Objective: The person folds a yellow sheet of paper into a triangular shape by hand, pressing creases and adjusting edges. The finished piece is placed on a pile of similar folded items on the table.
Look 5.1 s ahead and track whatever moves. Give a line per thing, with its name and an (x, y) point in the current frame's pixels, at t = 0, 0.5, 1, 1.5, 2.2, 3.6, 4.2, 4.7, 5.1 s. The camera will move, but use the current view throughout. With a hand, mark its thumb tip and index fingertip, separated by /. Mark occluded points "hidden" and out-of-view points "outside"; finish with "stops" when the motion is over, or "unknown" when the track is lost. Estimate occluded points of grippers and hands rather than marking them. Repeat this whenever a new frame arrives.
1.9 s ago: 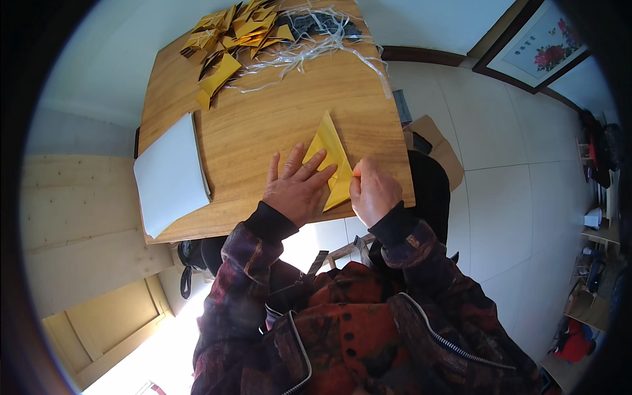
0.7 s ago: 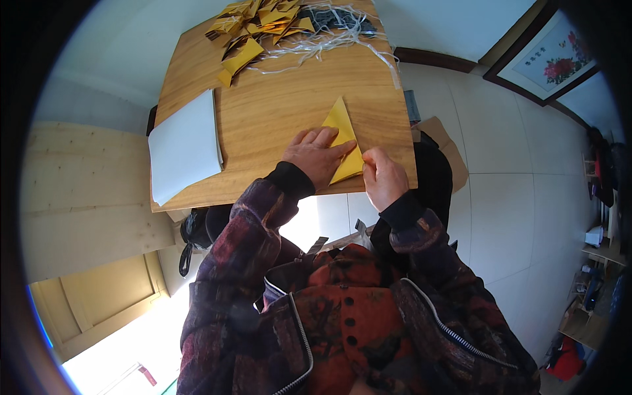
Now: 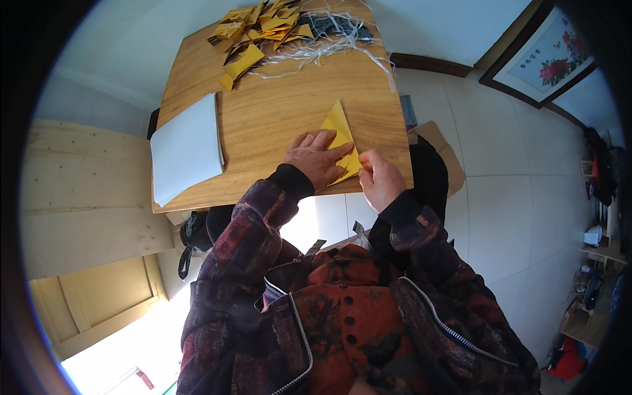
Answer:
folded gold paper: (341, 142) (340, 142) (340, 142) (341, 142) (340, 140) (337, 142) (347, 175) (353, 197) (345, 213)
left hand: (341, 168)/(348, 146) (340, 170)/(349, 145) (339, 171)/(349, 146) (337, 172)/(349, 147) (335, 169)/(347, 145) (332, 164)/(343, 144) (336, 196)/(347, 174) (313, 193)/(332, 175) (319, 200)/(323, 195)
right hand: (362, 171)/(362, 160) (355, 194)/(352, 172) (356, 198)/(346, 175) (357, 206)/(343, 179) (353, 208)/(337, 181) (359, 197)/(365, 169) (365, 195)/(366, 192) (373, 199)/(371, 194) (375, 210)/(367, 200)

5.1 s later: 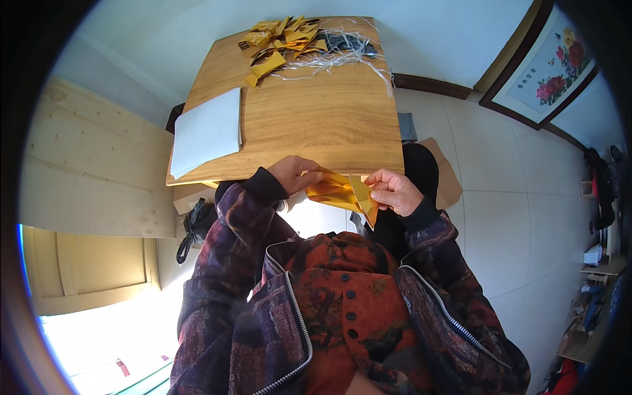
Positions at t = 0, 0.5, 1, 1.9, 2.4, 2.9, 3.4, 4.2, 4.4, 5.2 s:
folded gold paper: (343, 193) (342, 159) (349, 159) (359, 179) (343, 152) (341, 154) (342, 152) (344, 156) (343, 155) (342, 149)
left hand: (321, 177)/(324, 176) (325, 161)/(317, 122) (338, 193)/(334, 191) (324, 171)/(327, 166) (328, 140)/(332, 127) (324, 147)/(326, 127) (307, 136)/(309, 129) (342, 164)/(349, 131) stops
right hand: (369, 191)/(363, 184) (358, 181)/(359, 181) (363, 192)/(354, 185) (352, 181)/(353, 173) (352, 150)/(347, 142) (359, 170)/(348, 152) (362, 169)/(350, 153) (366, 182)/(354, 163) (365, 186)/(353, 166) (360, 171)/(353, 163)

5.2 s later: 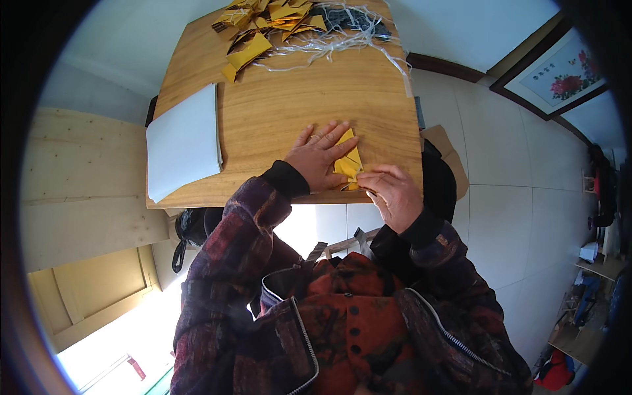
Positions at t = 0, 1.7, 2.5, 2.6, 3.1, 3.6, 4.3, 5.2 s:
left hand: (342, 181)/(356, 138) (330, 166)/(353, 139) (336, 164)/(357, 143) (338, 165)/(357, 143) (330, 164)/(354, 144) (334, 164)/(352, 143) (336, 168)/(354, 143) unknown
right hand: (369, 193)/(362, 183) (355, 157)/(366, 155) (355, 152)/(366, 153) (355, 152)/(366, 153) (358, 157)/(366, 158) (362, 165)/(366, 162) (341, 212)/(341, 173) (353, 217)/(352, 184)

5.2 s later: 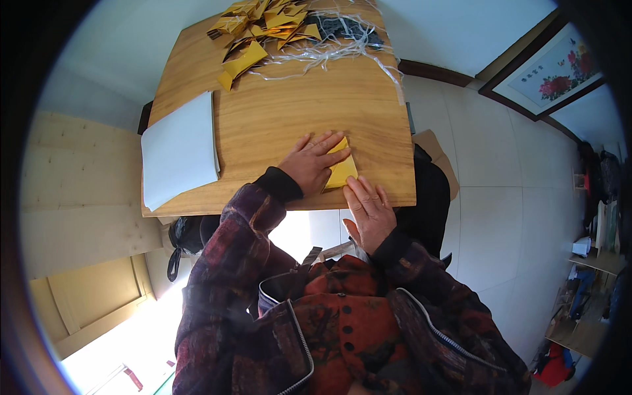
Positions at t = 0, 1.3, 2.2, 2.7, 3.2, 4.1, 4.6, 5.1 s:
folded gold paper: (341, 165) (341, 184) (345, 183) (347, 183) (344, 183) (339, 178) (334, 185) (331, 196)
right hand: (348, 222)/(347, 190) (360, 200)/(358, 198) (358, 195)/(359, 202) (363, 202)/(372, 197) (361, 219)/(352, 196) (341, 221)/(342, 192) (350, 204)/(342, 191) (353, 203)/(347, 188)

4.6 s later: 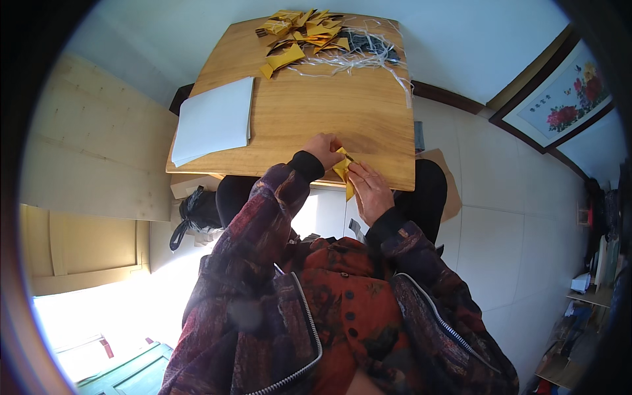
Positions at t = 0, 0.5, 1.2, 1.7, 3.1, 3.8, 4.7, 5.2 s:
folded gold paper: (345, 171) (341, 177) (337, 186) (340, 182) (338, 151) stops
left hand: (339, 157)/(336, 147) (336, 162)/(332, 155) (330, 170)/(334, 169) (330, 165)/(336, 164) (328, 143)/(328, 139) (329, 144)/(328, 141) (334, 166)/(333, 142) (337, 194)/(338, 145)
right hand: (357, 187)/(351, 173) (359, 184)/(355, 169) (347, 198)/(359, 201) (348, 178)/(356, 175) (355, 149)/(355, 146) (348, 163)/(346, 146) (337, 199)/(342, 146) (347, 199)/(344, 149)

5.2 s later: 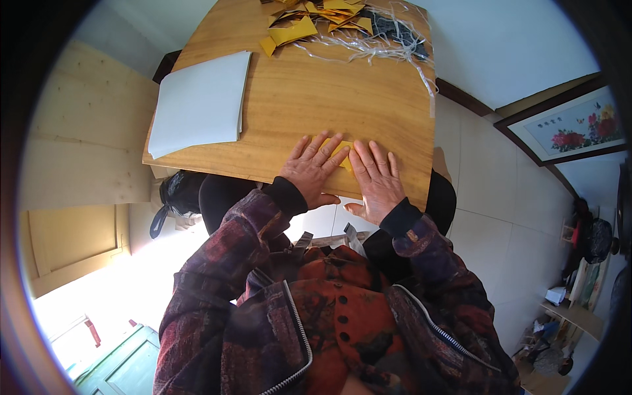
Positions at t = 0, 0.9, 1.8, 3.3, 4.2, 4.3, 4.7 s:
folded gold paper: (342, 155) hidden (343, 152) (343, 150) (338, 156) (335, 163) (329, 177)

